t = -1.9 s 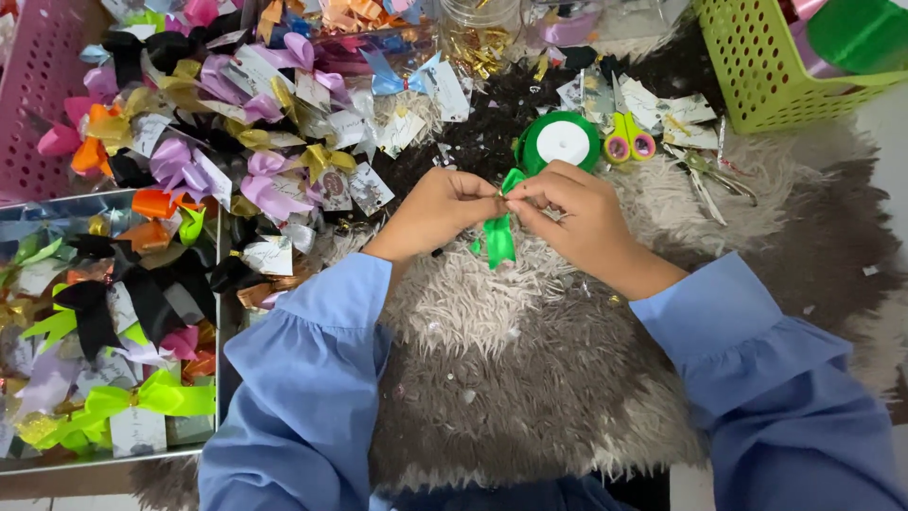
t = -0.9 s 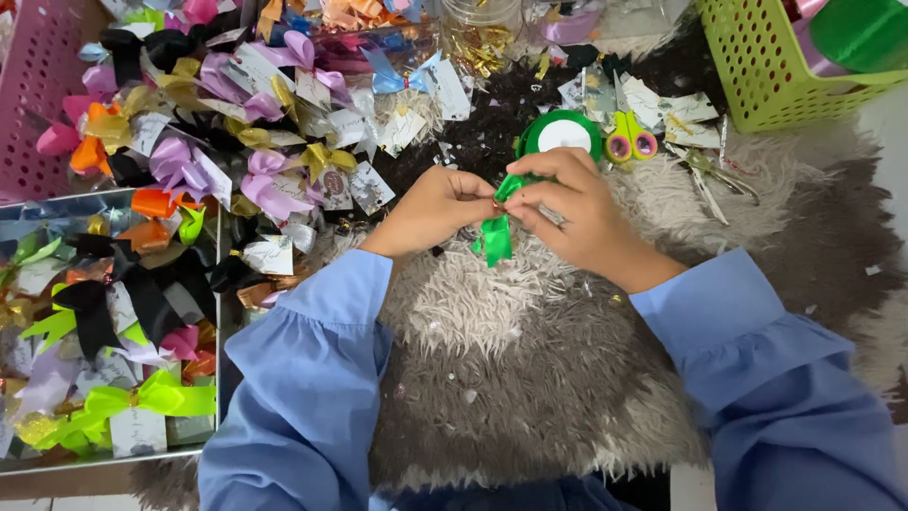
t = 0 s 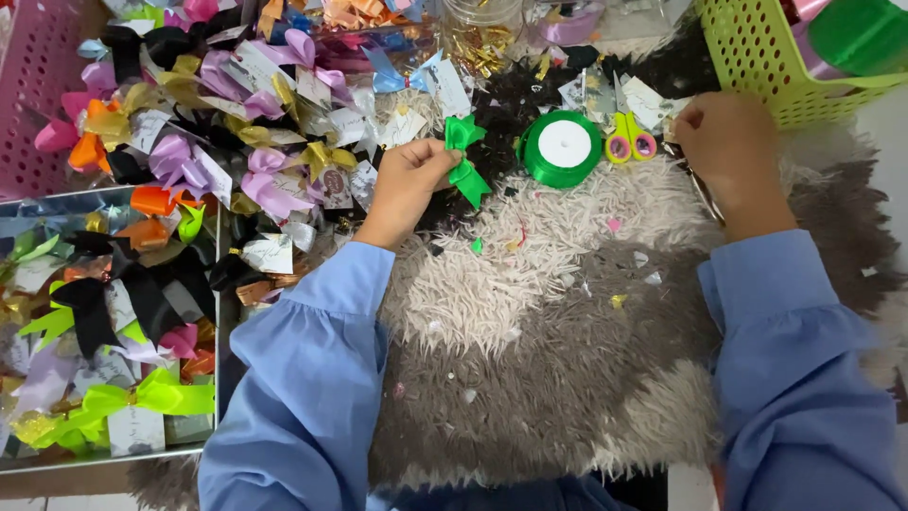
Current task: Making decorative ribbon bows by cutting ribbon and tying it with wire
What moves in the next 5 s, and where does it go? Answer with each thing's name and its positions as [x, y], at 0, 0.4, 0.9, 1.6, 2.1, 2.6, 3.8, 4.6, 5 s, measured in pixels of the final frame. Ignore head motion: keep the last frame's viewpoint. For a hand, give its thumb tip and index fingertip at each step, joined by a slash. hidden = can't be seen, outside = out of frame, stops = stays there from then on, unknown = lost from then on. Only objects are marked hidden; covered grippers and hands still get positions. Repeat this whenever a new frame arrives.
green ribbon bow with gold wire tie: [463, 158] [468, 163] [503, 189] [507, 201] [506, 192] [517, 216] [508, 204] stops
small printed paper tag: [647, 101] [559, 137] [552, 142] stops
left hand: [458, 153]/[448, 171] [465, 156]/[445, 181] [497, 183]/[501, 186] [503, 201]/[509, 190] [491, 179]/[501, 184] [508, 212]/[517, 214] [505, 196]/[503, 209] [510, 196]/[504, 203] [515, 203]/[509, 205]
right hand: [683, 120]/[683, 138] [638, 105]/[632, 110] [521, 203]/[516, 189] [519, 197]/[512, 191] [525, 201]/[541, 182] [528, 205]/[533, 178] [518, 200]/[519, 191] [517, 202]/[516, 177] [513, 221]/[515, 190]

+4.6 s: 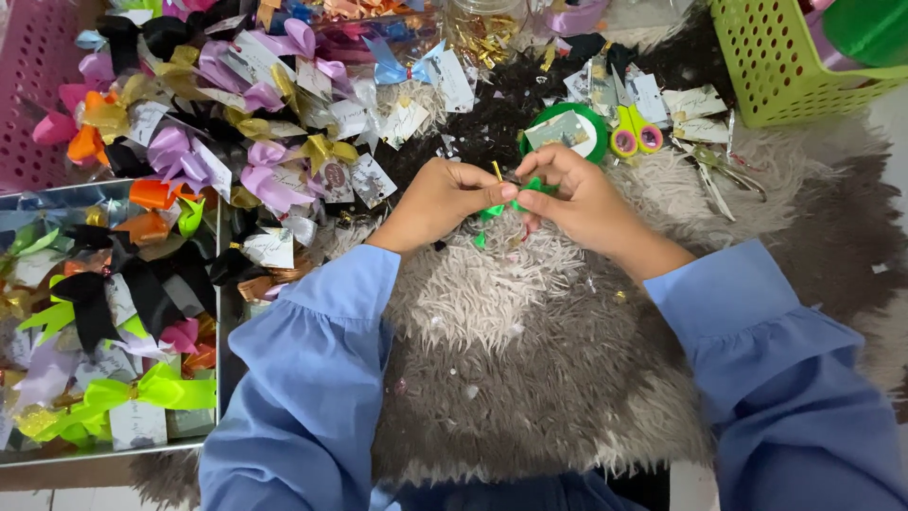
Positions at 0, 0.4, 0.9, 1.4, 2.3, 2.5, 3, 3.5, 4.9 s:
green ribbon bow with gold wire tie: [511, 200] [518, 198] [517, 196] [511, 204] [523, 179] [521, 180] [530, 176] [523, 178] [510, 168]
left hand: [515, 189]/[508, 196] [519, 196]/[513, 198] [521, 198]/[498, 173] [518, 198]/[504, 193] [518, 183]/[520, 170] [512, 178]/[512, 171] [533, 198]/[526, 204] [540, 192]/[527, 170] [513, 167]/[505, 156]
right hand: [521, 196]/[521, 169] [517, 214]/[519, 183] [519, 213]/[515, 189] [520, 208]/[523, 185] [532, 175]/[531, 170] [530, 175]/[530, 167] [541, 164]/[540, 163] [537, 167]/[538, 166] [527, 181]/[534, 152]

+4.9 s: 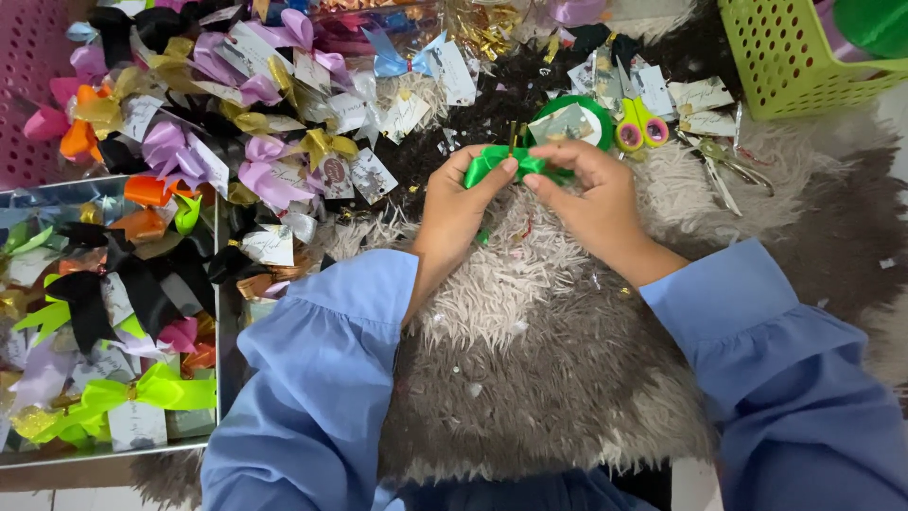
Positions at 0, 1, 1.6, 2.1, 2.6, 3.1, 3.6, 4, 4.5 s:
green ribbon bow with gold wire tie: [511, 163] [515, 165] [516, 169] [514, 172] [513, 174] [514, 175] [524, 171] [527, 170] [531, 173]
left hand: [514, 162]/[506, 151] [519, 172]/[515, 161] [518, 170]/[514, 160] [522, 173]/[517, 165] [522, 175]/[516, 163] [521, 176]/[517, 165] [541, 199]/[529, 154] [524, 170]/[522, 154] [533, 183]/[517, 144]
right hand: [528, 177]/[536, 147] [529, 168]/[545, 135] [538, 166]/[539, 156] [535, 166]/[535, 157] [533, 167]/[528, 166] [532, 167]/[535, 153] [545, 155]/[553, 158] stops

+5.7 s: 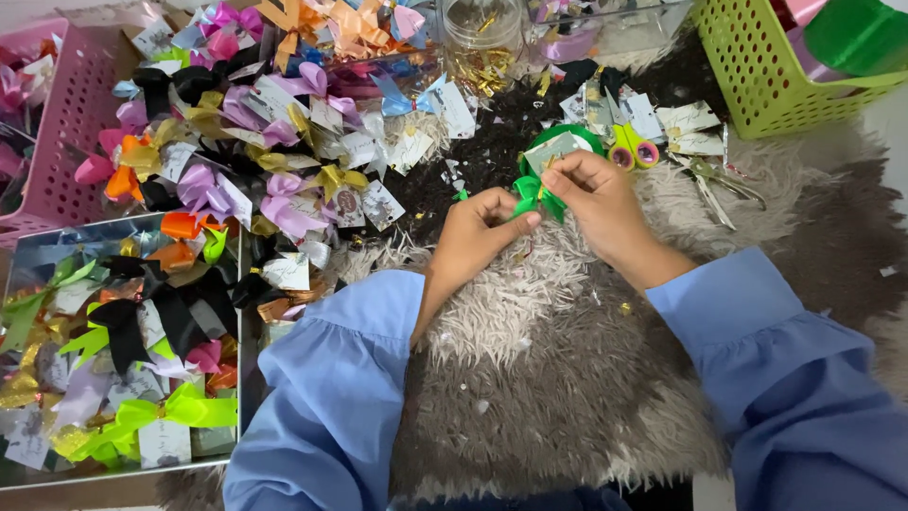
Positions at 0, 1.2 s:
green ribbon bow with gold wire tie: [536, 197] [516, 238]
left hand: [538, 219]/[526, 217] [520, 219]/[505, 230]
right hand: [543, 171]/[548, 174] [527, 217]/[529, 223]

